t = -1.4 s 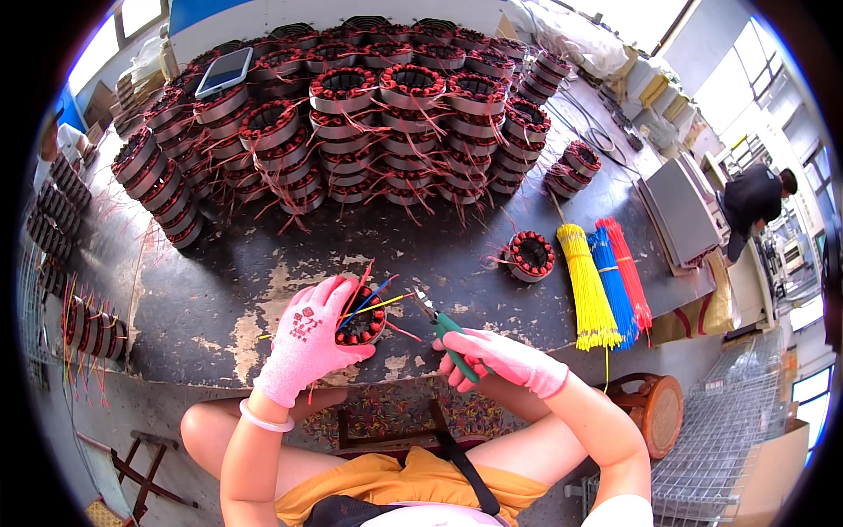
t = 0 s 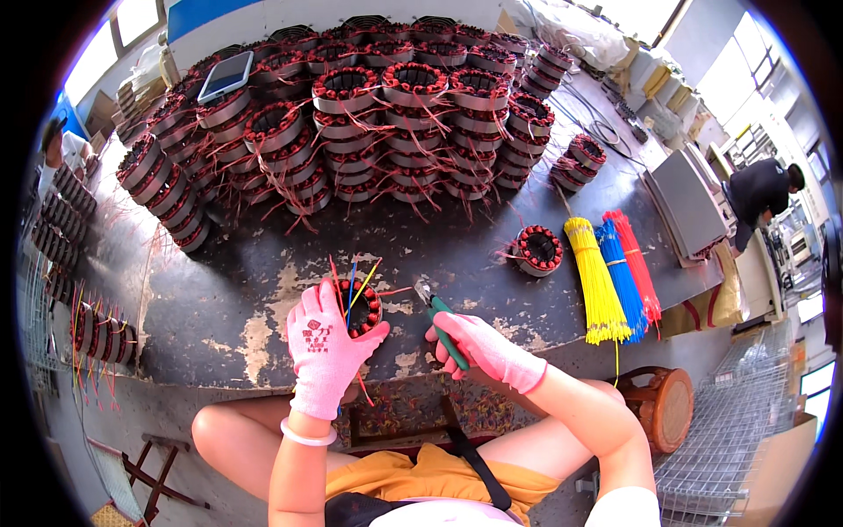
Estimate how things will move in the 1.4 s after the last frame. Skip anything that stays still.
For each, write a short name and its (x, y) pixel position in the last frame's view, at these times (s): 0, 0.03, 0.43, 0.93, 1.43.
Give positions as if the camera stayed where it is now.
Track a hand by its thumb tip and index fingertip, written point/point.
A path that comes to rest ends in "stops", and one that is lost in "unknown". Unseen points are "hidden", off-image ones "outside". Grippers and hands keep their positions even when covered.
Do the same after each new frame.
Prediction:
motor stator with red, blue and yellow leads: (353, 308) (353, 308) (255, 342) (224, 350) (64, 346)
green-handled wire cutters: (439, 314) (439, 312) (324, 280) (271, 262) (271, 262)
left hand: (379, 329)/(326, 280) (378, 329)/(326, 280) (273, 366)/(235, 309) (241, 367)/(196, 320) (85, 361)/(49, 324)
right hand: (437, 313)/(429, 338) (438, 312)/(430, 337) (330, 305)/(353, 266) (366, 373)/(352, 323) (409, 272)/(412, 237)

